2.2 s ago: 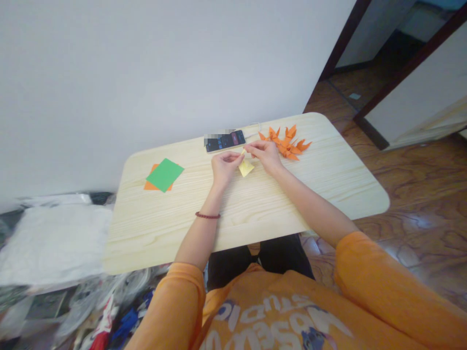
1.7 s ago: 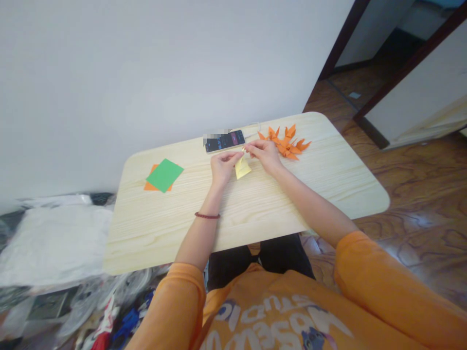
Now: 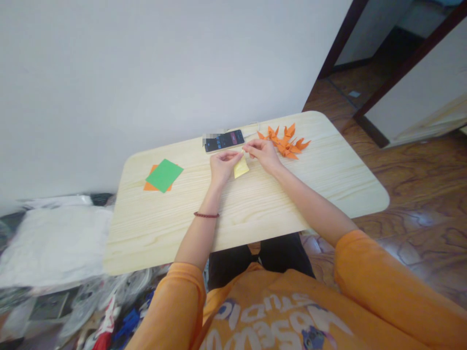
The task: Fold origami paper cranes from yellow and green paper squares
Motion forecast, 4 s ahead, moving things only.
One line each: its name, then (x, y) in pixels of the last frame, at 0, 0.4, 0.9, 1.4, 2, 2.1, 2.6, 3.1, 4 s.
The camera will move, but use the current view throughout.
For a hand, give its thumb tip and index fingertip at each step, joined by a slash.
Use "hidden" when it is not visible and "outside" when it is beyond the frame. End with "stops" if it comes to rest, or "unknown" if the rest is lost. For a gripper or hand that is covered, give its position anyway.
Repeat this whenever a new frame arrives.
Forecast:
yellow folded origami paper: (241, 166) (243, 164) (243, 164) (242, 165) (242, 165) (245, 164) (246, 163) (247, 162) (248, 160)

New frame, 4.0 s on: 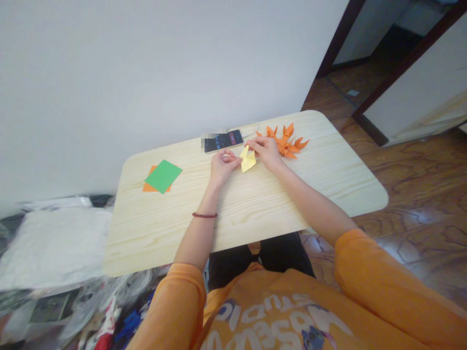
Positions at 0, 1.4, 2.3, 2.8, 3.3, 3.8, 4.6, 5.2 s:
yellow folded origami paper: (247, 159) (242, 149) stops
left hand: (244, 159)/(234, 158) (244, 153)/(237, 144) (236, 148)/(231, 146) (240, 151)/(233, 147) (240, 151)/(236, 148) (240, 152)/(235, 148) (241, 153)/(235, 152) (241, 154)/(235, 152)
right hand: (244, 140)/(246, 147) (245, 145)/(244, 145) (241, 145)/(240, 149) (240, 150)/(242, 149) stops

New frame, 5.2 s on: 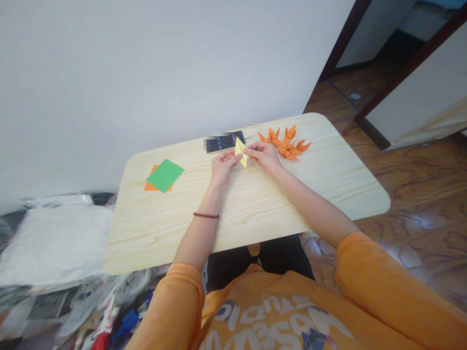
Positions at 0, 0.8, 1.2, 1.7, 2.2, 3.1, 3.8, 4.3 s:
yellow folded origami paper: (242, 152) (244, 158) (246, 161) (246, 161) (246, 162) (242, 158) stops
left hand: (243, 155)/(237, 153) (246, 161)/(233, 158) (249, 161)/(245, 157) (250, 159)/(245, 159) (250, 162)/(246, 157) (247, 159)/(238, 154) (247, 157)/(236, 155) (243, 156)/(232, 154)

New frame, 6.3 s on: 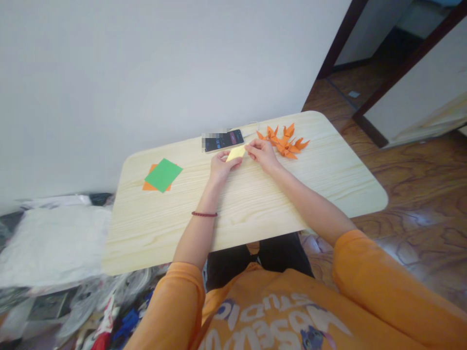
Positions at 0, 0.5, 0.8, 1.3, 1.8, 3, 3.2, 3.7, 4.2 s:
left hand: (243, 158)/(234, 155) (235, 150)/(228, 149) (239, 152)/(233, 150) (234, 148)/(231, 152) (228, 143)/(226, 153) (231, 160)/(228, 155) (226, 157)/(224, 154) (231, 151)/(225, 146) (226, 150)/(223, 146)
right hand: (240, 144)/(249, 149) (242, 146)/(248, 151) (238, 150)/(244, 151) stops

